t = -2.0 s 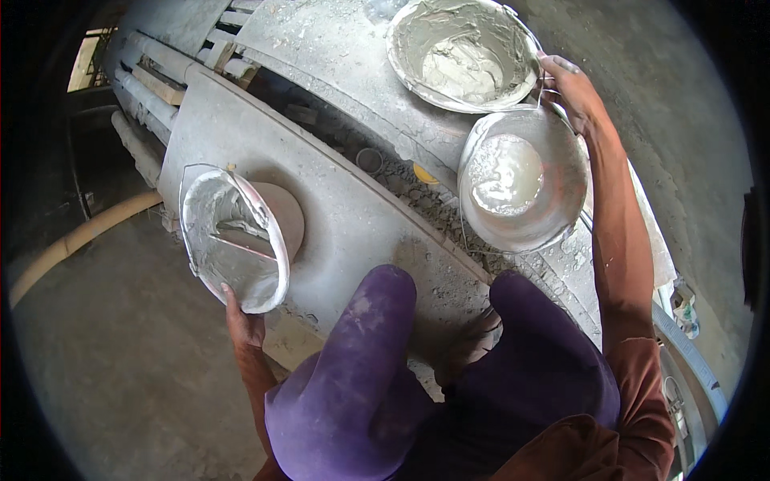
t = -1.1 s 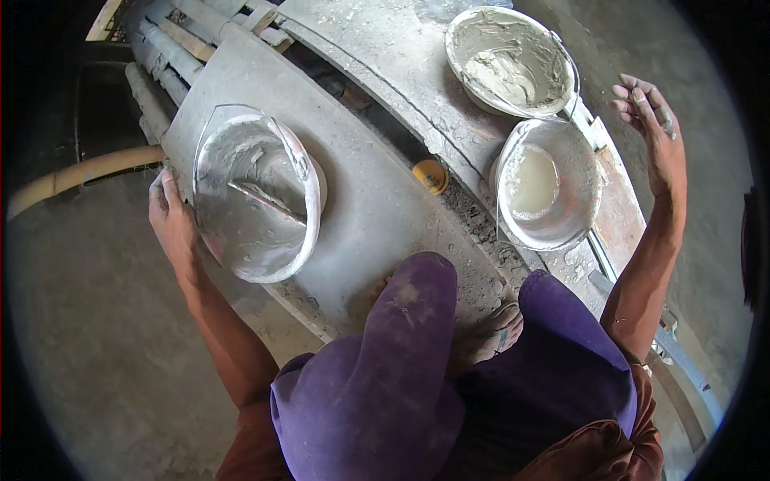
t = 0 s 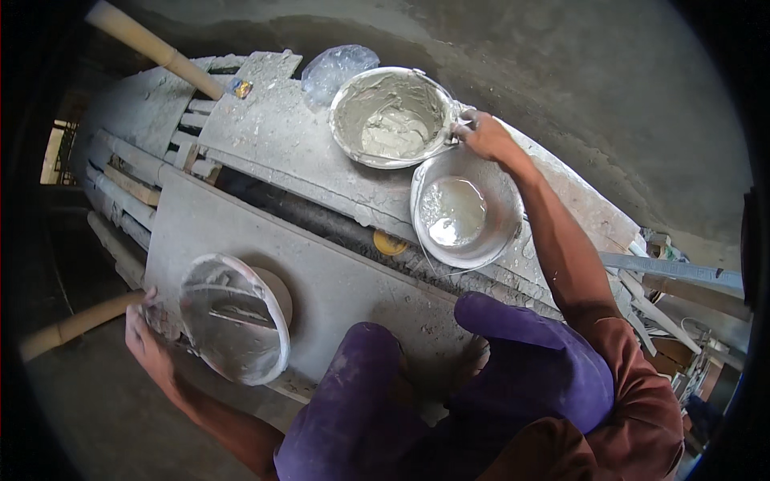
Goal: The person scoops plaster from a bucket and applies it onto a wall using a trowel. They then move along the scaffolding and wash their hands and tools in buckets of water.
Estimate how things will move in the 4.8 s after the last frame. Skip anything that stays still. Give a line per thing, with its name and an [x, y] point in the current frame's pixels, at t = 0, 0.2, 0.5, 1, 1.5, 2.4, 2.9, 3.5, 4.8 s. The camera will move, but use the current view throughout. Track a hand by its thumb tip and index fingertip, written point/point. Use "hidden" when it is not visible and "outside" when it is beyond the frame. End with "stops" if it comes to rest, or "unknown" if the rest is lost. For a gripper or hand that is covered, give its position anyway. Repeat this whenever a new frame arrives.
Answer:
plaster-coated bucket with a trowel inside: [237, 316] [223, 323] [215, 345] [224, 340] [207, 329] [203, 330] [232, 300] hidden [228, 285]
bucket of wet plaster: [392, 118] [376, 113] [384, 121] [359, 124] [340, 96] [363, 112] [359, 107] stops
left hand: [131, 313]/[151, 307] [121, 364]/[148, 345] [133, 395]/[155, 395] [155, 376]/[166, 378] [187, 411]/[195, 430] [114, 387]/[124, 414] [139, 352]/[149, 347] [628, 422]/[626, 406] outside
right hand: [450, 126]/[461, 115] [441, 114]/[458, 95] [407, 50]/[417, 46] [399, 52]/[381, 57] [445, 70]/[436, 73] [476, 86]/[464, 95] [441, 137]/[438, 137] [564, 245]/[549, 233] [514, 151]/[504, 89]

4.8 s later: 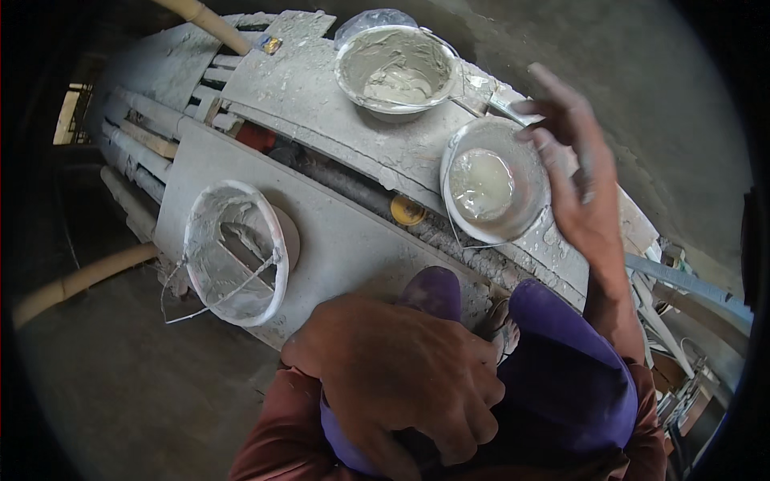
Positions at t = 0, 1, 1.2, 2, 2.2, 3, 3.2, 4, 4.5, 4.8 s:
left hand: outside/[445, 443] [489, 369]/[509, 341] [533, 363]/[537, 356] [567, 415]/[582, 397] [595, 406]/[599, 395] outside [621, 462]/[597, 471] unknown
right hand: [542, 137]/[539, 80] [636, 146]/[629, 130] [652, 191]/[647, 182] [570, 256]/[567, 250] [591, 278]/[588, 265] outside outside outside unknown

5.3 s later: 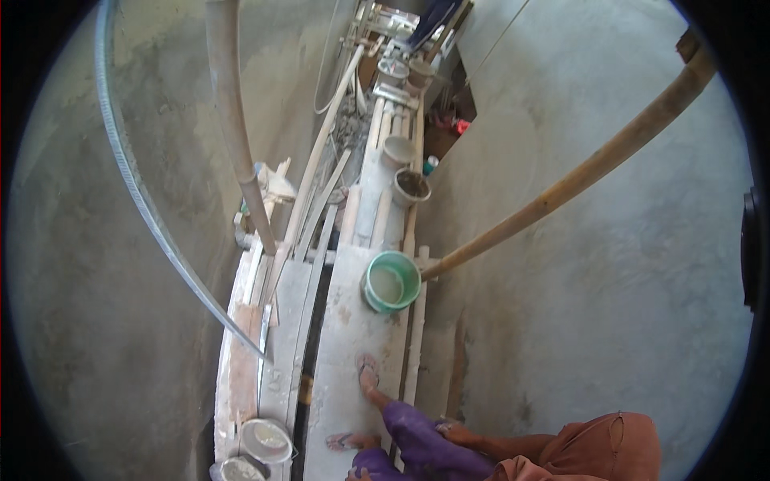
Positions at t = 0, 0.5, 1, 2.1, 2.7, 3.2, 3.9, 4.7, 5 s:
left hand: [367, 468]/[356, 467] [373, 474]/[364, 474] outside outside outside outside outside stops
right hand: [438, 432]/[435, 432] [430, 448]/[434, 444] outside/[398, 469] outside outside outside outside outside outside

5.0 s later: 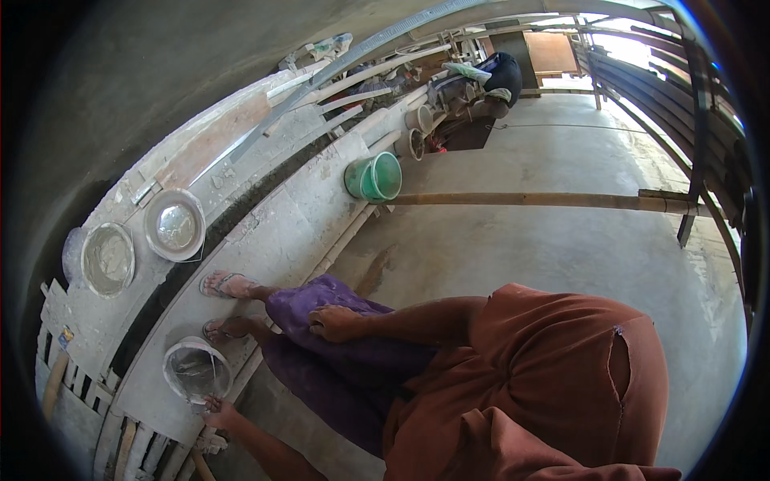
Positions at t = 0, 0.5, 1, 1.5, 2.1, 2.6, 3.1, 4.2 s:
plaster-coated bucket with a trowel inside: [197, 370] [193, 376] [201, 385] [189, 409] [188, 396] [200, 419] [227, 425] [257, 480]
bucket of wet plaster: [108, 259] [108, 259] [108, 259] [108, 259] [108, 259] [108, 259] [100, 251] [180, 461]
left hand: [196, 410]/[201, 402] [195, 415]/[201, 409] [202, 436]/[204, 432] [201, 468]/[198, 464] [206, 448]/[204, 444] [199, 463]/[198, 460] outside outside
right hand: [313, 330]/[313, 325] [308, 332]/[309, 326] [292, 361]/[295, 351] [273, 368]/[274, 357] [143, 301]/[145, 296] [96, 272]/[97, 269] [99, 274]/[99, 271] outside

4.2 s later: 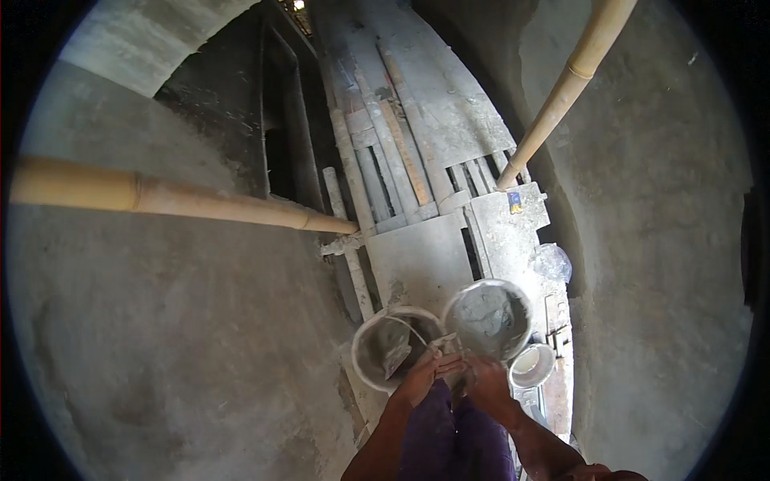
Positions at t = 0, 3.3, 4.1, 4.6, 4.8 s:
plaster-coated bucket with a trowel inside: [396, 349] [407, 47] [416, 13] [420, 15] [424, 17]
bucket of wet plaster: [487, 321] [412, 48] [423, 14] [425, 11] [428, 12]
left hand: [440, 348]/[455, 342] [388, 31]/[394, 35] [401, 1]/[408, 4] outside/[410, 5] [414, 3]/[417, 7]
right hand: [472, 367]/[471, 356] [455, 74]/[460, 73] [403, 1]/[406, 6] [444, 26]/[446, 29] [456, 24]/[459, 30]

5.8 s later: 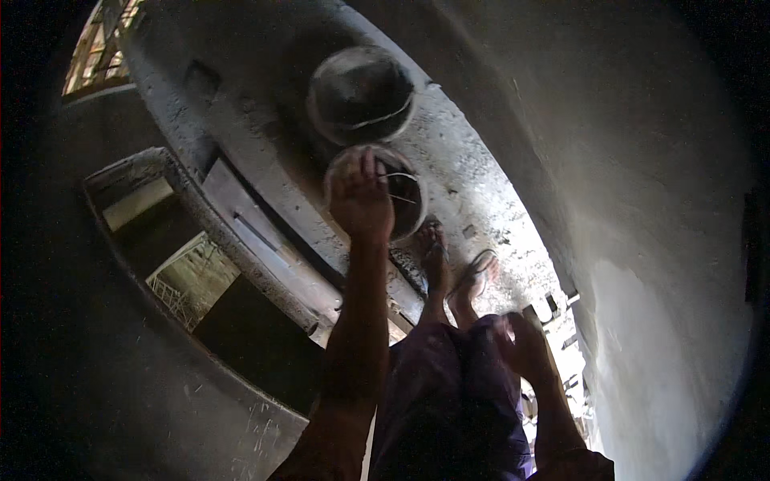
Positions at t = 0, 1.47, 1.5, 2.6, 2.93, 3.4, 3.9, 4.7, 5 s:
plaster-coated bucket with a trowel inside: [383, 194] [220, 241] [211, 238] [104, 156] [86, 150] [81, 124] [89, 105] [98, 120] [98, 120]
bucket of wet plaster: [361, 96] [331, 88] [329, 92] [236, 51] [190, 20] [143, 28] [139, 35] stops
flat metal plastering blade: [202, 81] [202, 81] [202, 81] [202, 81] [202, 81] [202, 81] [202, 81] [180, 86] [145, 93]
left hand: [329, 178]/[344, 157] [207, 313]/[214, 297] [202, 302]/[206, 290] [94, 184]/[102, 180] [81, 172]/[86, 168] [76, 127]/[81, 124] [81, 111]/[88, 110] [98, 122]/[99, 133] [132, 92]/[135, 105]
right hand: [493, 335]/[502, 322] [333, 152]/[326, 133] [333, 151]/[327, 133] [192, 34]/[205, 31] [150, 18]/[151, 17] [111, 27]/[118, 21] [113, 43]/[111, 37] [145, 93]/[150, 85] [108, 116]/[112, 110]

